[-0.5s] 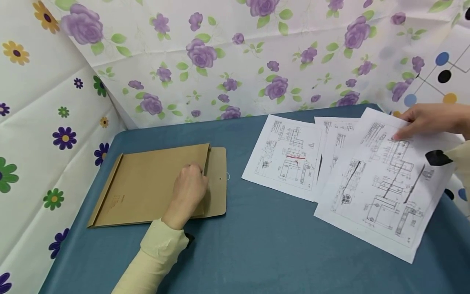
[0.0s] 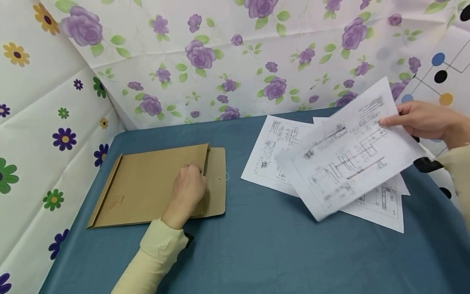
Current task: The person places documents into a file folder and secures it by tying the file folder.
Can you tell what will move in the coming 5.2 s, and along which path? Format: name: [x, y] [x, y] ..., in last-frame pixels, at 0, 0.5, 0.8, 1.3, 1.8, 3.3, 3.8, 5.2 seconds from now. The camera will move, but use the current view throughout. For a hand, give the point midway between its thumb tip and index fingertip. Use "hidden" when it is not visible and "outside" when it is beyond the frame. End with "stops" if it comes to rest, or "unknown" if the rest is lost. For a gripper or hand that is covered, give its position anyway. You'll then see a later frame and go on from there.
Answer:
technical drawing sheet with straight red line: [351, 152] [312, 142] [302, 152] [272, 164] [259, 161] [228, 179] [218, 182] [210, 180]
right hand: [367, 124] [337, 133] [327, 139] [299, 146] [285, 148] [261, 175] [239, 179] [212, 180]

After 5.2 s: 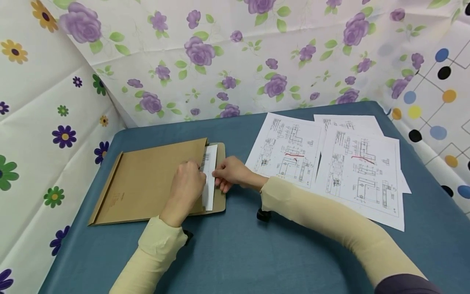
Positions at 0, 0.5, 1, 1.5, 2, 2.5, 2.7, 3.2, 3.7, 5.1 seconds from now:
technical drawing sheet with straight red line: [209, 177] [206, 162] [204, 160] hidden hidden hidden hidden hidden hidden hidden
right hand: [212, 178] [204, 177] [201, 176] [217, 171] [272, 156] [332, 137] [348, 135] [356, 139] [357, 142] unknown

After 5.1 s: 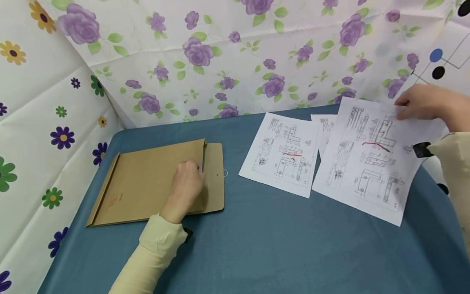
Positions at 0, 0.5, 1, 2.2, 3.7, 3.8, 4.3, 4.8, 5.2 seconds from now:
technical drawing sheet with crossed red marks: hidden hidden hidden [265, 159] [247, 168] [246, 167] [231, 179] [220, 177] [215, 177]

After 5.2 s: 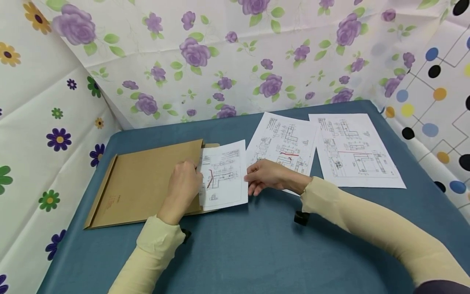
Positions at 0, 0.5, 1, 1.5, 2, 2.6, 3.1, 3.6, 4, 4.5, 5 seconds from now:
technical drawing sheet with crossed red marks: [213, 177] [212, 176] [210, 176] [208, 175] [206, 175] [203, 165] [201, 161] hidden hidden hidden hidden
right hand: [243, 181] [233, 181] [224, 182] [215, 179] [208, 180] [202, 180] [201, 179] [235, 152] [285, 127] [300, 125] [301, 129]

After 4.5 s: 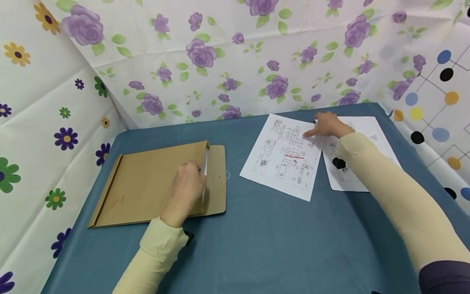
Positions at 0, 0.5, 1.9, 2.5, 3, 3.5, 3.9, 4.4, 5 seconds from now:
technical drawing sheet with short red stroke: [283, 155] [283, 155] [295, 168] [298, 168] [305, 167] [309, 148] [287, 141] [264, 155] [258, 169]
right hand: [306, 128] [307, 131] [329, 145] [325, 148] [328, 143] [337, 136] [316, 138] [294, 153] [288, 167]

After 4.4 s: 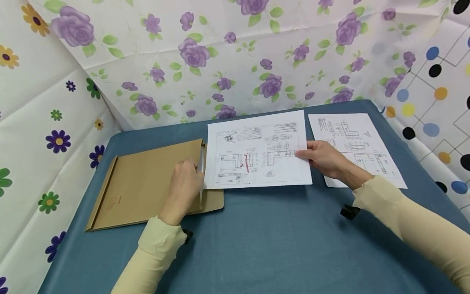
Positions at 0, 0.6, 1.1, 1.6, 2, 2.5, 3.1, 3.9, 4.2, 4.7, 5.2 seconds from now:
technical drawing sheet with short red stroke: [257, 153] [252, 167] [244, 175] [227, 174] [217, 176] [215, 176] [210, 176] [207, 176] [205, 176] [203, 166] [202, 162]
right hand: [288, 150] [282, 165] [276, 169] [255, 166] [235, 169] [239, 176] [221, 175] [210, 177] [207, 178] [203, 179] [201, 179]

